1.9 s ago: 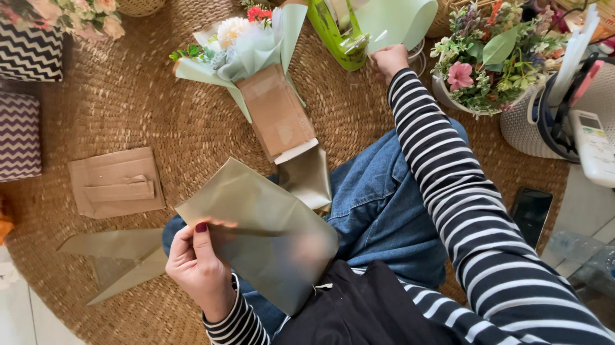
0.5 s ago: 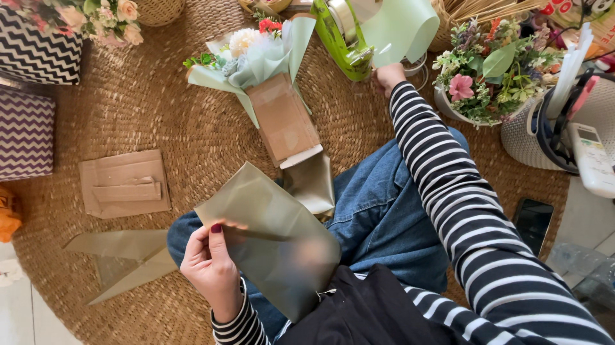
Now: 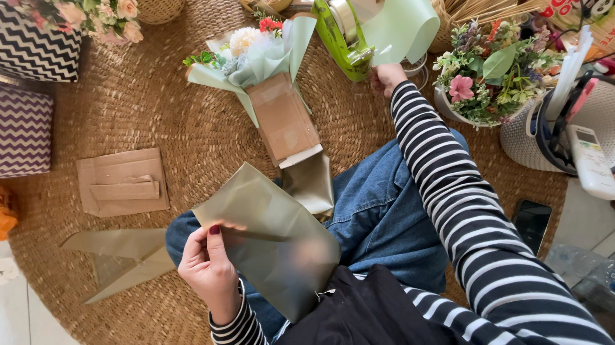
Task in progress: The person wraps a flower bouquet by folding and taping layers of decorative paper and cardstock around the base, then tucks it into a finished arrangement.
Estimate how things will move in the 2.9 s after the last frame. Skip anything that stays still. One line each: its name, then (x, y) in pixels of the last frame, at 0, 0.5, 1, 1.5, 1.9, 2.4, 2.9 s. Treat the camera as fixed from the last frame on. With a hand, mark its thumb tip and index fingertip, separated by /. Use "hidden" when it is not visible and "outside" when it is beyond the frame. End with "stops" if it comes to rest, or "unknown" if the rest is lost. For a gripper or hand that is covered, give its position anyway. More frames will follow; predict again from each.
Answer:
translucent olive wrapping sheet with gold border: (270, 238) (267, 236) (265, 240) (261, 241) (262, 234) (268, 215) (267, 216)
left hand: (215, 231)/(225, 230) (214, 232)/(225, 231) (211, 239)/(223, 238) (205, 240)/(216, 238) (207, 230)/(215, 228) (214, 211)/(223, 212) (215, 210)/(223, 210)
right hand: (370, 79)/(374, 72) (361, 67)/(365, 78) (368, 92)/(371, 88) (365, 75)/(360, 75) (375, 23)/(365, 11) (357, 23)/(352, 9) (355, 24)/(355, 8)

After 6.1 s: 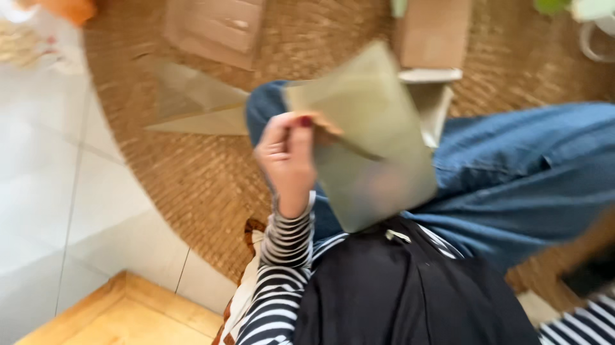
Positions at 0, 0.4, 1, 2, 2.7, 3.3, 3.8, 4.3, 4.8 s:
translucent olive wrapping sheet with gold border: (365, 139) (374, 147) (371, 144) (437, 133) (428, 95) (432, 90) (444, 73) stops
left hand: (316, 121)/(322, 126) (321, 129)/(330, 126) (322, 127)/(329, 124) (453, 207)/(457, 205) (437, 178)/(441, 184) (425, 171)/(439, 180) (412, 164)/(432, 168) (403, 150)/(378, 116) (405, 146)/(404, 130)

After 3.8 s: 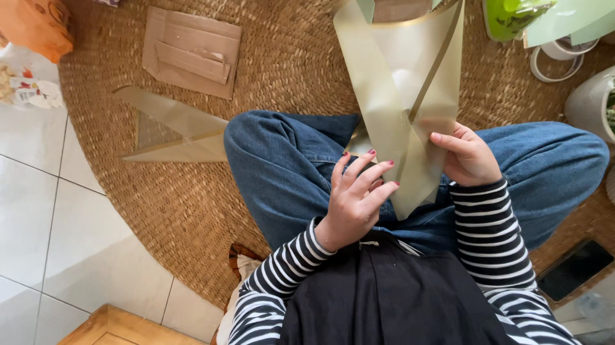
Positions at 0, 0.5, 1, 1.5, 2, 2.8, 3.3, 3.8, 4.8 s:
translucent olive wrapping sheet with gold border: (404, 101) (406, 97) (402, 96) (390, 103) (393, 123) (385, 131) (409, 73) (394, 62) (496, 47)
left hand: (380, 188)/(399, 191) (374, 172)/(348, 141) (376, 168)/(374, 152) (382, 167)/(383, 157) (384, 164)/(384, 153) (371, 155)/(379, 144) (388, 145)/(392, 136) (389, 142)/(392, 133) (378, 83)/(350, 78)
right hand: (433, 141)/(428, 131) (428, 144)/(423, 130) (420, 148)/(413, 134) (412, 152)/(404, 138) (415, 149)/(407, 129) (440, 122)/(428, 107) (422, 121)/(418, 115) (412, 124)/(409, 118) (467, 104)/(472, 98)

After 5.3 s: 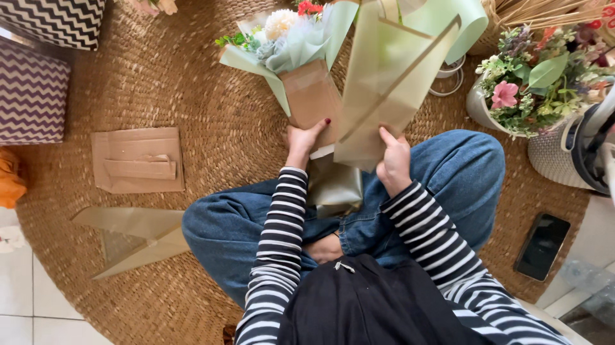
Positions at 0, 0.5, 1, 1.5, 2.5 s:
translucent olive wrapping sheet with gold border: (386, 81) (312, 94) (350, 71) (378, 63) (359, 161)
flower bouquet with mint paper and cardboard base: (298, 67) (264, 72) (217, 87) (216, 109) (246, 123)
left hand: (335, 120)/(298, 125) (293, 120)/(293, 128) (304, 165)/(273, 149) (304, 195)/(274, 173) (319, 201)/(289, 175)
right hand: (381, 128)/(384, 123) (330, 126)/(329, 125) (354, 124)/(352, 122) (382, 124)/(385, 107) (349, 158)/(350, 130)

